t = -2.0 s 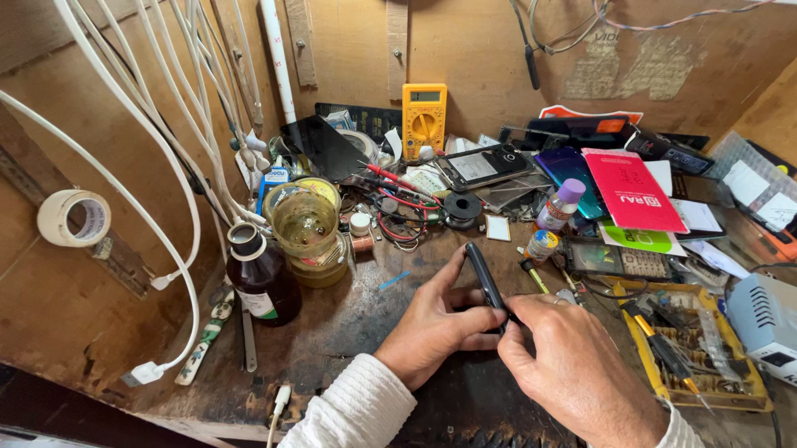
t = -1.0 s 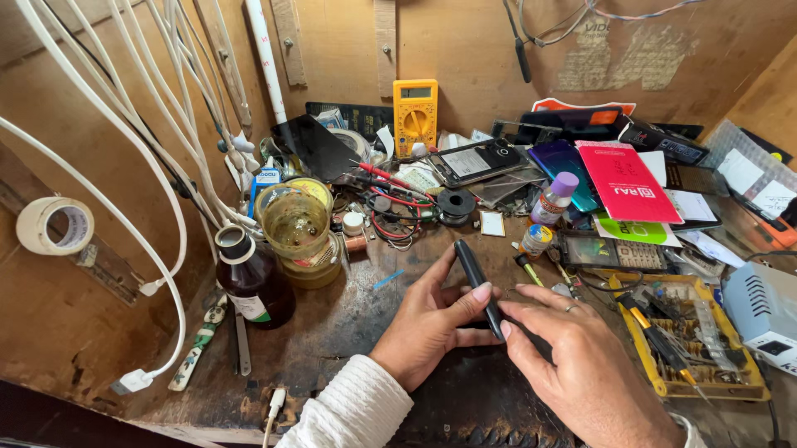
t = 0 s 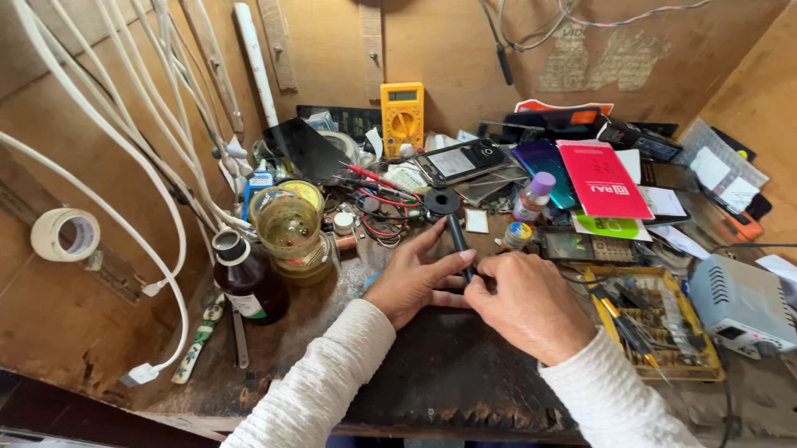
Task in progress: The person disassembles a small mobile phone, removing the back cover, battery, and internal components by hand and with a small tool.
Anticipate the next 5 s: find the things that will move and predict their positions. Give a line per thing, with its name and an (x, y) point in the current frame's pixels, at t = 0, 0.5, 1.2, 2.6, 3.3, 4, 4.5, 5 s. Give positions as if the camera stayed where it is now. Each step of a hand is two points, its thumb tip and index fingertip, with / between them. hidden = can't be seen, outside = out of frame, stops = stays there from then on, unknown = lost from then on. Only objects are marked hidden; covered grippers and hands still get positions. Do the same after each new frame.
small dark mobile phone: (462, 251) (464, 262) (467, 275) (465, 266) (467, 267) (457, 272) (459, 274) (446, 271)
black phone back cover: (464, 250) (467, 260) (470, 273) (467, 265) (470, 266) (459, 270) (461, 272) (451, 268)
left hand: (465, 257)/(449, 220) (467, 262)/(453, 224) (469, 274)/(455, 234) (471, 277)/(450, 227) (464, 295)/(450, 230) (458, 294)/(441, 235) (459, 292)/(445, 236) (453, 284)/(454, 240)
right hand: (476, 281)/(488, 287) (481, 292)/(487, 290) (482, 303)/(487, 302) (471, 300)/(488, 306) (485, 301)/(498, 316) (473, 304)/(484, 311) (473, 314)/(481, 305) (468, 314)/(471, 277)

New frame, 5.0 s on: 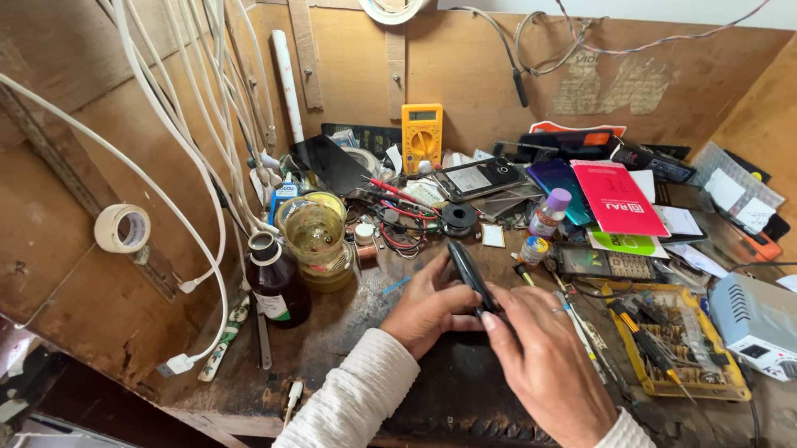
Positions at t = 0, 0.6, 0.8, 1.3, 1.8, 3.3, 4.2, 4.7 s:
small dark mobile phone: (468, 280) (474, 285) (472, 286) (471, 285) (470, 282) (488, 280) (486, 275) (484, 266)
black phone back cover: (473, 277) (480, 280) (479, 279) (476, 279) (475, 276) (490, 275) (479, 378) (486, 376)
left hand: (475, 294)/(474, 251) (473, 294)/(483, 262) (473, 294)/(482, 263) (471, 297)/(477, 259) (471, 295)/(476, 256) (478, 309)/(471, 233) (481, 297)/(464, 230) (477, 290)/(453, 230)
right hand: (491, 321)/(494, 286) (500, 317)/(496, 280) (503, 318)/(497, 282) (502, 314)/(497, 282) (496, 312)/(494, 281) (538, 307)/(516, 287) (546, 298)/(542, 285) (485, 409)/(507, 356)

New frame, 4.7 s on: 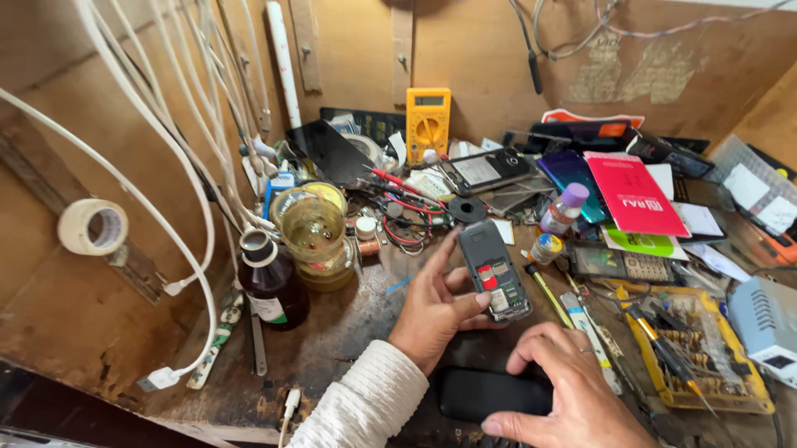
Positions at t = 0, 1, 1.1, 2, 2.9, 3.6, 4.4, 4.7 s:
small dark mobile phone: (493, 271) (483, 265) (485, 267) (480, 273) (473, 278) stops
black phone back cover: (496, 396) (505, 277) stops
small yellow-green screwdriver: (548, 294) (548, 294) (548, 294) (548, 294) (533, 281) (575, 308) (528, 298) (508, 304)
left hand: (487, 298)/(460, 231) (476, 287)/(476, 243) (476, 285)/(480, 245) (469, 275)/(479, 258) (469, 283)/(465, 265) (470, 285)/(463, 258) stops
right hand: (490, 424)/(515, 367) (535, 310)/(539, 295) (527, 304)/(527, 289) (506, 306)/(508, 293) (535, 290)/(545, 283) (582, 284)/(571, 283) (508, 304)/(560, 262) (493, 309)/(528, 271)

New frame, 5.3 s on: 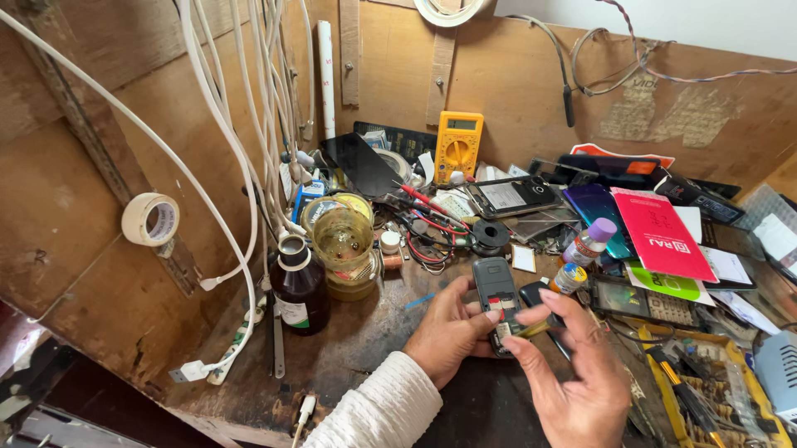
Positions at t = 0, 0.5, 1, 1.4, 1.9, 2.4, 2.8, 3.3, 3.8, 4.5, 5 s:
small dark mobile phone: (499, 306) (501, 304) (501, 309) (501, 308) (506, 308) (503, 308) (504, 311) (505, 311) (505, 313) (501, 312) (488, 292)
small yellow-green screwdriver: (533, 330) (534, 331) (535, 328) (536, 329) (535, 330) (519, 323) (522, 334) (522, 333) (523, 333) (562, 328) (574, 303)
left hand: (498, 311)/(494, 282) (497, 311)/(495, 280) (498, 312)/(493, 288) (496, 312)/(493, 287) (502, 315)/(499, 291) (499, 315)/(499, 292) (499, 316)/(496, 293) (502, 317)/(496, 294) (502, 318)/(500, 297) (494, 317)/(493, 296) (489, 303)/(488, 262)
right hand: (520, 332)/(550, 291) (535, 333)/(554, 297) (521, 332)/(552, 294) (522, 336)/(552, 299) (516, 335)/(543, 297) (501, 333)/(525, 298) (513, 337)/(534, 296) (511, 338)/(531, 298) (517, 344)/(533, 301) (552, 327)/(593, 278) (591, 294)/(593, 286)

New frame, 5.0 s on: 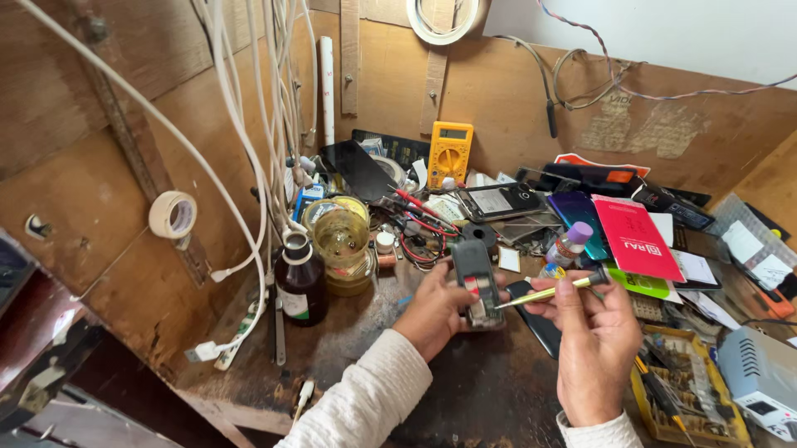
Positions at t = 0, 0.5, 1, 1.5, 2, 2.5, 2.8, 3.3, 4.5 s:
small dark mobile phone: (477, 284) (483, 294) (489, 293) (488, 296) (488, 299) (489, 302) stops
small yellow-green screwdriver: (552, 291) (533, 278) (537, 284) (540, 287) (537, 288) (513, 300) (504, 305) stops
left hand: (477, 293)/(477, 257) (462, 263)/(487, 245) (475, 270)/(488, 243) (471, 269)/(492, 249) (479, 274)/(492, 246) (483, 278)/(495, 248) stops
right hand: (566, 283)/(569, 276) (535, 274)/(569, 247) (533, 287)/(571, 265) (541, 286)/(579, 266) (524, 284)/(551, 288) (511, 296)/(523, 305) (517, 328)/(522, 308) (508, 304)/(519, 299) (506, 321)/(514, 303)

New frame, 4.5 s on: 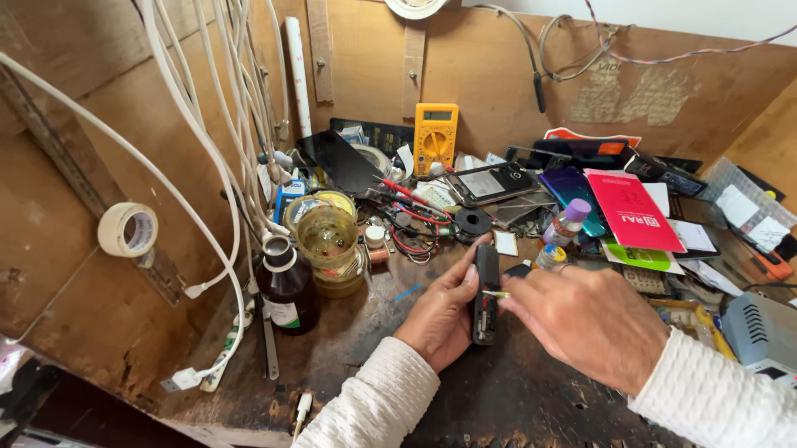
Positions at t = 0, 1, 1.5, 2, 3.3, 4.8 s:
small yellow-green screwdriver: (501, 294) (499, 292) (498, 292) (495, 291) (510, 262) (513, 260)
right hand: (508, 312)/(515, 292) (508, 302)/(518, 297) (505, 300)/(520, 297) (504, 298)/(523, 298) (504, 268)/(533, 222) (509, 264)/(546, 214)

